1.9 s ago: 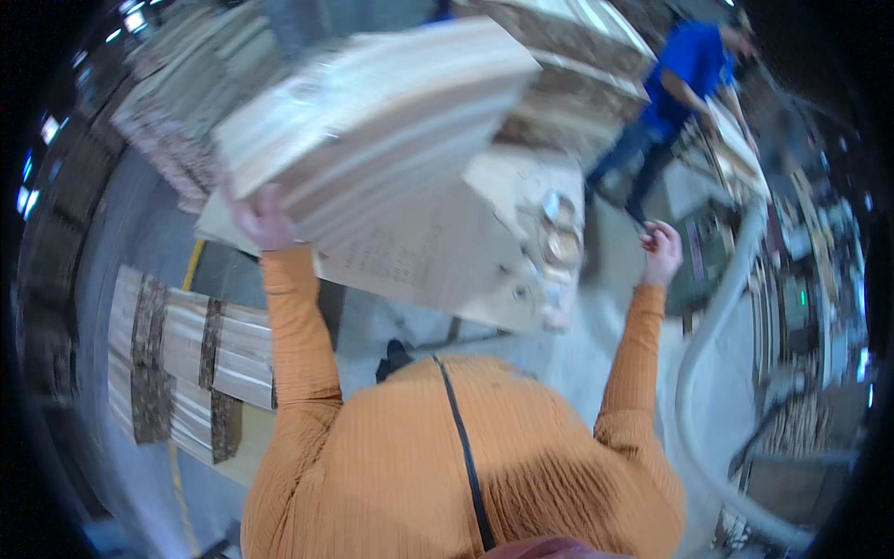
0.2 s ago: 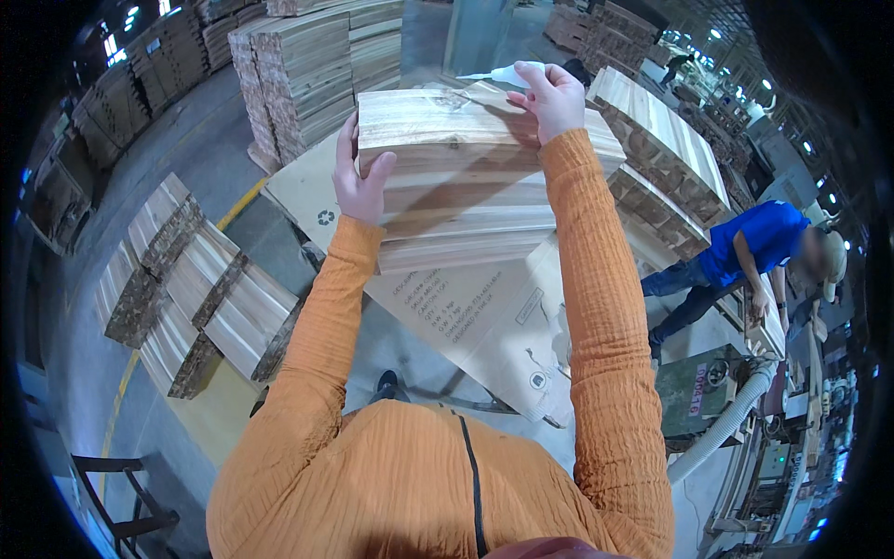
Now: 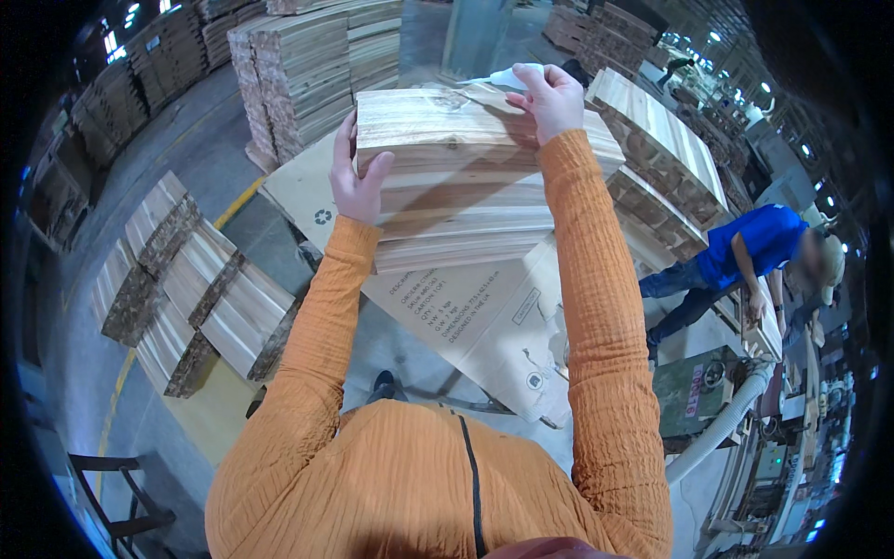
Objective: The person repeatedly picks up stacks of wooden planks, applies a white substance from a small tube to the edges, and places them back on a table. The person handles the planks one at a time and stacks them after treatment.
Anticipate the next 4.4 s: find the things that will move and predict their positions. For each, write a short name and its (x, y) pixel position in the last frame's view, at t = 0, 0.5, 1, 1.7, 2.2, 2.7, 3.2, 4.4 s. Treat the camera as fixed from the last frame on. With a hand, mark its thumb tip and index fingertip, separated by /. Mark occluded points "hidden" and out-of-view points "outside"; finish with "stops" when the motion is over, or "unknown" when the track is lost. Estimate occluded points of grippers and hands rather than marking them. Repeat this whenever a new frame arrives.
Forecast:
small white glue bottle with nozzle: (511, 78) (512, 78) (511, 79) (510, 80) (512, 80) (512, 80) (508, 86) (532, 67)

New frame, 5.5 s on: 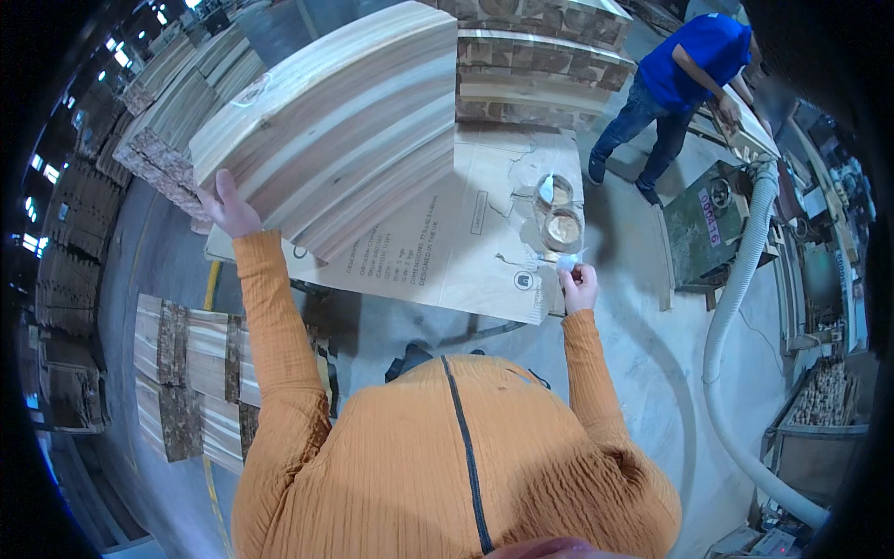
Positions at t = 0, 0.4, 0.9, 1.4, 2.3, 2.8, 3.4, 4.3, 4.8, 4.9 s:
thick laminated wooden block: (342, 137) (356, 137) (379, 143) (466, 246) (464, 215) (484, 217) (532, 50) outside outside outside
small white glue bottle with nozzle: (567, 264) (569, 279) (559, 299) stops
left hand: (223, 171)/(203, 173) (258, 195)/(212, 174) (297, 234)/(236, 193) (311, 234)/(329, 240) (318, 221)/(341, 230) (321, 245)/(343, 237) (357, 84)/(315, 48) outside (368, 96)/(344, 103) (334, 117)/(326, 129)
right hand: (564, 272)/(571, 271) (565, 281)/(576, 274) (507, 227)/(506, 205) (534, 296)/(513, 263) (542, 255)/(523, 227) (599, 272)/(576, 249) (674, 146)/(658, 127) (586, 22)/(605, 3) (509, 148)/(509, 140) (482, 183)/(479, 179)

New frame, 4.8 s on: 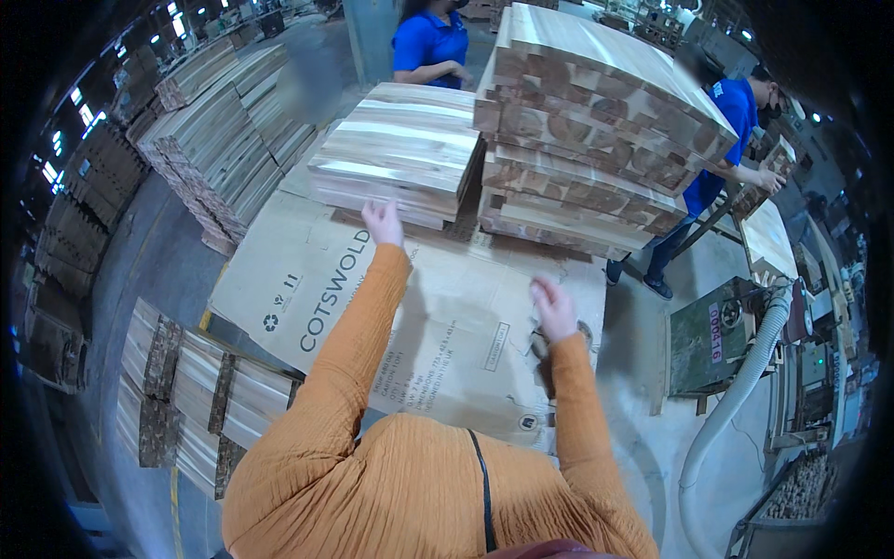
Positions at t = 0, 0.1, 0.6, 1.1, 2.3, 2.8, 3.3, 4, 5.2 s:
thick laminated wooden block: (401, 140) (401, 140) (403, 144) (404, 150) (383, 393) (385, 358) (364, 326) (366, 329) (392, 332)
left hand: (396, 191)/(368, 189) (356, 200)/(346, 207) (322, 159)/(326, 172) (323, 167)/(335, 172) (282, 423)/(302, 408) (222, 403)/(243, 367) (244, 369)/(198, 324) (227, 351)/(211, 296) (236, 386)/(216, 331)
right hand: (536, 287)/(537, 274) (500, 315)/(497, 307) (478, 193)/(490, 201) (470, 176)/(469, 182) (506, 431)/(495, 411) (564, 361)/(538, 341) (472, 273)/(495, 216) (609, 355)/(608, 348) (573, 334)/(582, 324)

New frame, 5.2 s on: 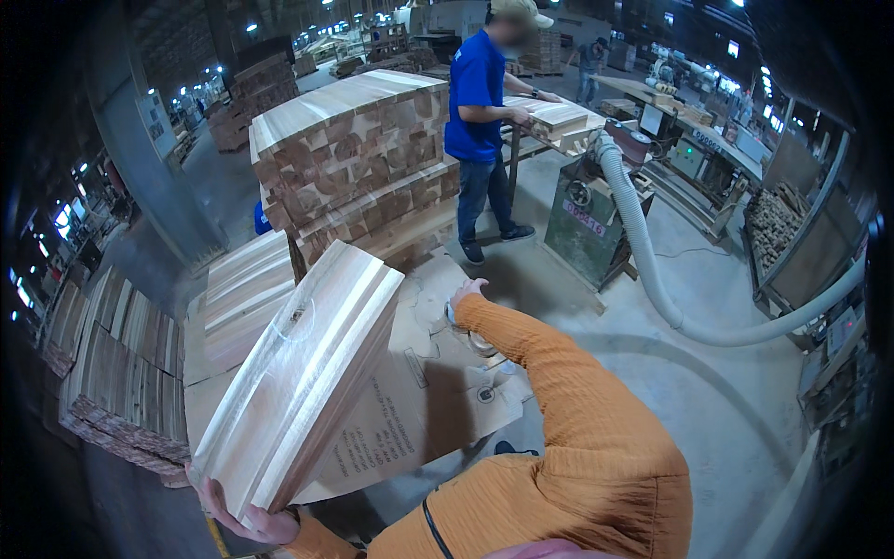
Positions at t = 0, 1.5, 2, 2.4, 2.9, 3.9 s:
thick laminated wooden block: (300, 377) (298, 378) (287, 400) (271, 420) stops
left hand: (244, 507)/(204, 478) (241, 508)/(201, 476) (254, 500)/(209, 472) (260, 493)/(213, 469) stops
right hand: (461, 313)/(462, 301) (457, 314)/(458, 298) (421, 232)/(424, 229) (307, 301)/(311, 296) (312, 298)/(310, 292) (302, 289)/(301, 281)

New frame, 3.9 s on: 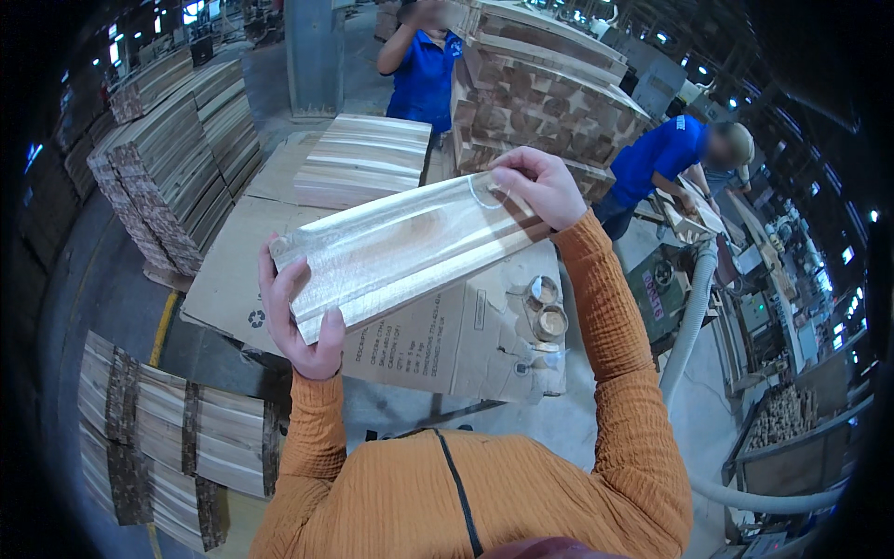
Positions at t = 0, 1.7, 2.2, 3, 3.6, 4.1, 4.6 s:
thick laminated wooden block: (408, 252) (420, 239) (422, 231) (413, 233) stops
small white glue bottle with nozzle: (546, 377) (546, 377) (571, 330) (535, 149) (530, 153) stops
left hand: (331, 310)/(302, 259) (279, 261)/(263, 217) (298, 254)/(282, 213) (308, 259)/(285, 218) stops
right hand: (498, 175)/(497, 170) (559, 379)/(567, 366) (563, 330)/(565, 330) (543, 133)/(539, 145) (535, 137)/(536, 150) stops

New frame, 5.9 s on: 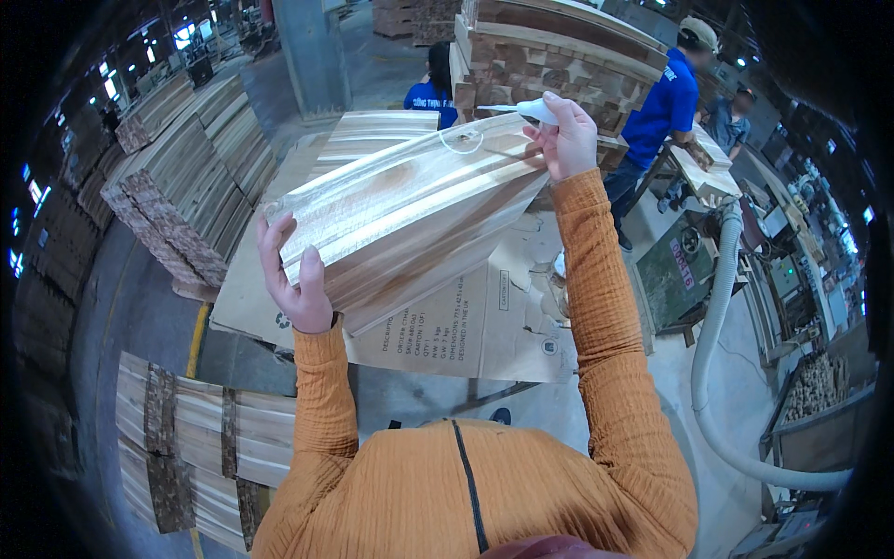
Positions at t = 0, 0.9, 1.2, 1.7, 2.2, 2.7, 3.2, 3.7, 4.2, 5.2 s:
thick laminated wooden block: (412, 219) (412, 210) (401, 217) (391, 223) (391, 223) (392, 224) (396, 217) (414, 213) (413, 212) (403, 213)
small white glue bottle with nozzle: (536, 110) (621, 185) (522, 102) (480, 99) (464, 102) (467, 104) (572, 143) (585, 344) (580, 353) (580, 353)
left hand: (311, 252)/(288, 216) (300, 234)/(283, 203) (313, 232)/(290, 202) (316, 226)/(292, 199) (315, 225)/(292, 197) (315, 229)/(293, 199) (308, 226)/(288, 199) (282, 215)/(274, 186) (284, 216)/(274, 186) (298, 216)/(285, 189)
right hand: (552, 94)/(544, 102) (615, 186)/(610, 180) (516, 108)/(521, 105) (473, 107)/(487, 105) (460, 110)/(464, 104) (462, 113)/(464, 108) (565, 146)/(566, 137) (577, 347)/(584, 342) (603, 309)/(604, 304) (590, 251)/(593, 251)

